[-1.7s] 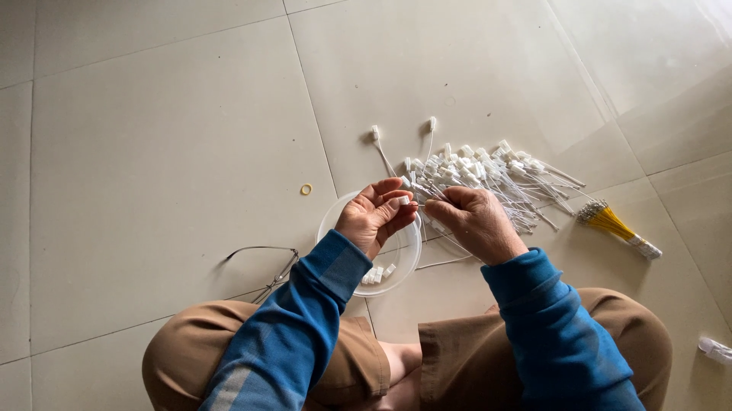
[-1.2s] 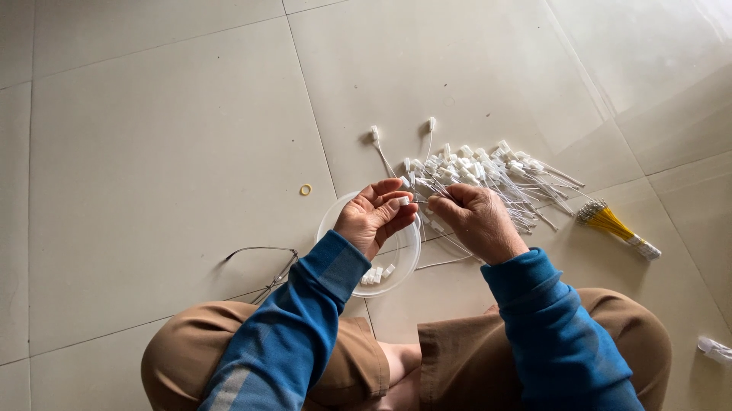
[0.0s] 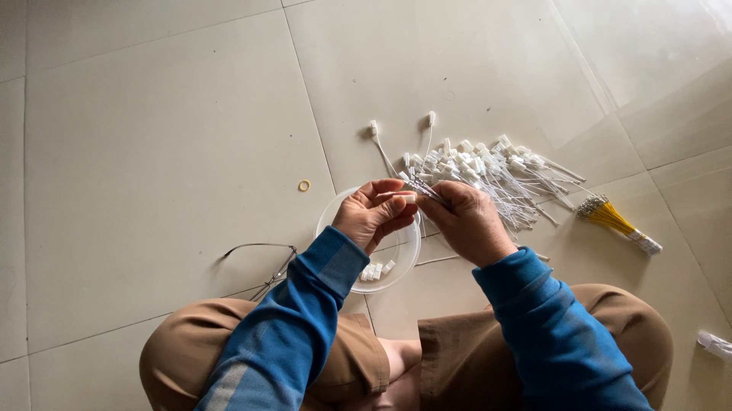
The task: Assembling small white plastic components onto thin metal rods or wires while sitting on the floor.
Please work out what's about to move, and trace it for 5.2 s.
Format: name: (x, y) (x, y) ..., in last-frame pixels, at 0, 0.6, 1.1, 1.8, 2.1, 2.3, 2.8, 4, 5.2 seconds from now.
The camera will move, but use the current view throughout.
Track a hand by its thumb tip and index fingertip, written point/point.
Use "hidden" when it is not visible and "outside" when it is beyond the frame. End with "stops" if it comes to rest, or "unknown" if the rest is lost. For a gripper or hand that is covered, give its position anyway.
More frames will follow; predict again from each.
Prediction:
bunch of thin white wires with metal tips: (427, 191) (458, 164) (449, 178) (426, 198) (443, 184) (446, 183) (441, 185) (493, 147) (421, 188)
left hand: (400, 198)/(397, 185) (374, 248)/(374, 244) (376, 234)/(378, 232) (406, 198)/(404, 196) (400, 196)/(404, 190) (401, 192)/(399, 179) (399, 196)/(404, 186) (404, 200)/(411, 176) (406, 189)/(404, 187)
right hand: (422, 202)/(424, 208) (448, 173)/(441, 189) (440, 188)/(444, 201) (426, 207)/(430, 212) (425, 198)/(430, 206) (429, 197)/(434, 206) (430, 199)/(434, 207) (483, 161)/(478, 165) (426, 200)/(425, 203)

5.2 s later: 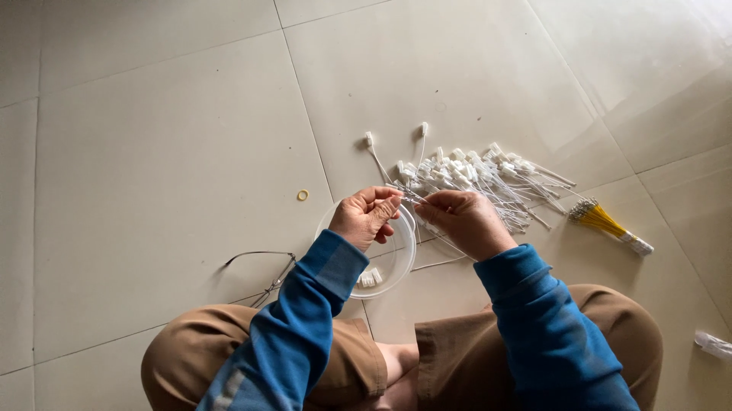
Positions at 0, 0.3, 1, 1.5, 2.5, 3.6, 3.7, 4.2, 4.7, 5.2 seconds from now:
bunch of thin white wires with metal tips: (414, 198) (421, 188) (437, 184) (436, 186) (437, 190) (434, 189) (434, 189) (449, 187) (437, 191) (425, 198)
left hand: (399, 199)/(398, 197) (396, 195)/(397, 196) (396, 204)/(398, 190) (396, 204)/(400, 191) (396, 206)/(401, 193) (401, 204)/(393, 189) (400, 205)/(393, 189) (396, 202)/(387, 188) (396, 203)/(390, 189) (399, 205)/(393, 191)
right hand: (419, 209)/(418, 212) (420, 199)/(418, 202) (431, 204)/(429, 204) (430, 205)/(428, 206) (430, 209)/(431, 212) (425, 207)/(423, 208) (425, 208)/(425, 206) (436, 201)/(437, 201) (431, 209)/(432, 207) (422, 213)/(424, 206)

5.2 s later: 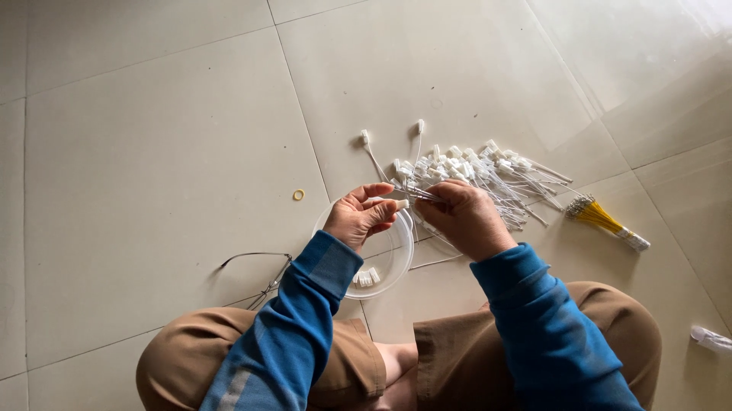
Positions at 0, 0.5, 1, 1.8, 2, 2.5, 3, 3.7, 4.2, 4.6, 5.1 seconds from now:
bunch of thin white wires with metal tips: (421, 194) (414, 197) (448, 169) (408, 197) (408, 200) (429, 185) (422, 189) stops
left hand: (395, 202)/(389, 188) (395, 203)/(386, 190) (376, 271)/(380, 263) (394, 194)/(393, 190) (399, 198)/(396, 200) (383, 192)/(389, 190) (379, 188)/(376, 184) (386, 195)/(379, 188) stops
right hand: (419, 210)/(420, 202) (413, 209)/(415, 209) (446, 179)/(443, 173) (417, 207)/(414, 208) (416, 210)/(414, 209) (418, 201)/(418, 201) (419, 207)/(417, 209) (419, 208)/(417, 210) (416, 207)/(417, 205) stops

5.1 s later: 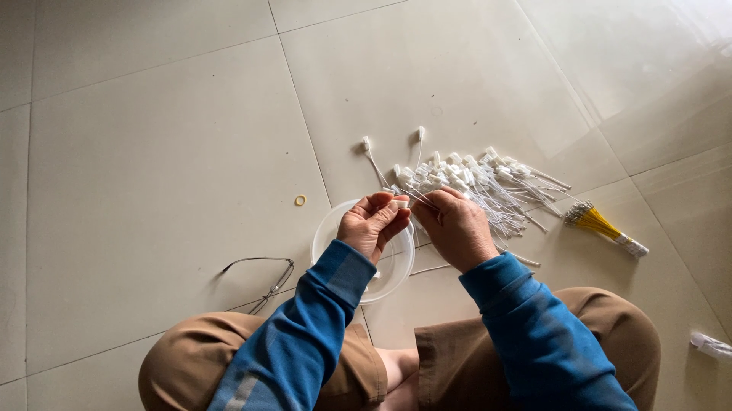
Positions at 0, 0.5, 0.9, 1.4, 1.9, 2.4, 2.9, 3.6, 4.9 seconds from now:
bunch of thin white wires with metal tips: (417, 196) (425, 195) (418, 199) (422, 194) (437, 181) (408, 203) (406, 196) (420, 195) (414, 202)
left hand: (393, 204)/(386, 197) (390, 202)/(384, 197) (391, 201)/(387, 197) (399, 202)/(393, 196) (375, 266)/(379, 269) (395, 200)/(390, 198) (396, 202)/(393, 203) (374, 192)/(374, 187) (380, 194)/(382, 201)
right hand: (417, 209)/(420, 209) (421, 210)/(425, 208) (415, 211)/(421, 210) (421, 203)/(427, 203) (435, 193)/(431, 188) (417, 215)/(417, 213) (411, 201)/(410, 201) (416, 212)/(415, 206) (410, 210)/(416, 207)

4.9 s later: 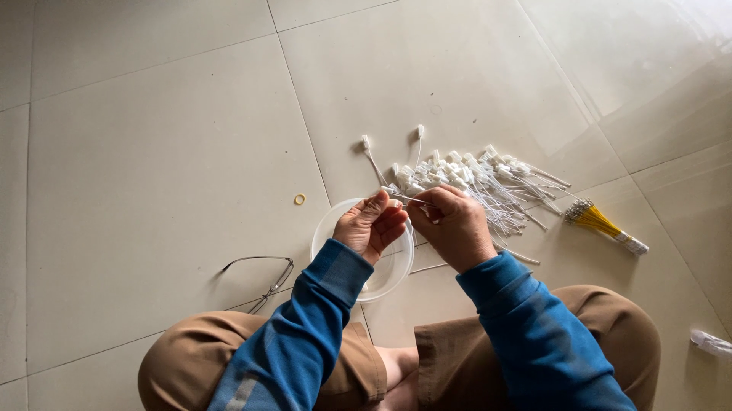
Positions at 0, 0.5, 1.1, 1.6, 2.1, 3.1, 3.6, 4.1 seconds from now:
bunch of thin white wires with metal tips: (413, 200) (406, 202) (432, 178) (418, 195) (405, 207) (402, 206) (404, 209) hidden
small white plastic connector: hidden hidden hidden (378, 199) (382, 196) (386, 203) (392, 207) hidden
left hand: (379, 192)/(381, 199) (388, 197)/(382, 201) (364, 270)/(368, 269) (380, 207)/(375, 186) (369, 188)/(372, 185) (369, 191)/(373, 200) (379, 194)/(378, 205) (388, 210)/(374, 205)
right hand: (409, 208)/(415, 205) (405, 210)/(412, 204) (434, 187)/(428, 180) (428, 192)/(429, 189) (413, 210)/(411, 205) (412, 210)/(412, 211) (408, 212)/(410, 211) (434, 195)/(434, 189)

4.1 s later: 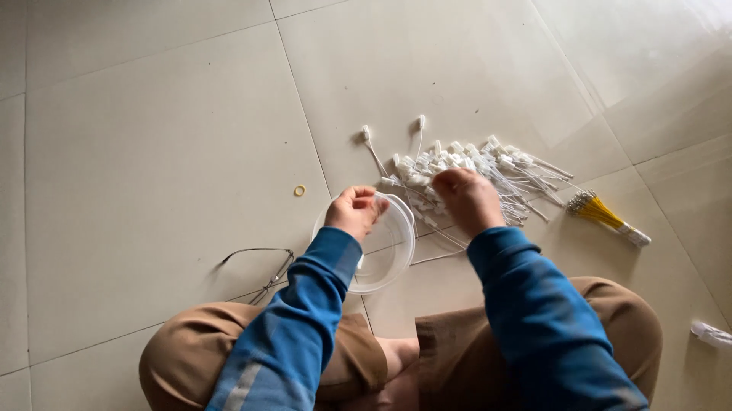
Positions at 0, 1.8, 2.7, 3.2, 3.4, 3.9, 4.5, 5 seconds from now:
pile of white wires with connectors: (467, 171) (467, 171) (467, 163) (467, 170) (469, 174) (449, 173) (456, 172) (465, 173)
few small white plastic connectors: hidden (357, 228) (353, 221) (348, 216) (340, 208) (286, 226) (239, 194) hidden
left hand: (388, 201)/(374, 196) (356, 231)/(356, 227) (352, 227)/(350, 222) (348, 223)/(346, 217) (339, 216)/(334, 209) (289, 225)/(280, 218) (232, 186)/(237, 177) (292, 219)/(276, 222)
right hand: (435, 186)/(435, 180) (407, 244)/(409, 226) (466, 185)/(475, 166) (476, 195)/(484, 169) (480, 194)/(486, 163) (451, 191)/(466, 181) (452, 197)/(459, 181) (463, 187)/(474, 174)

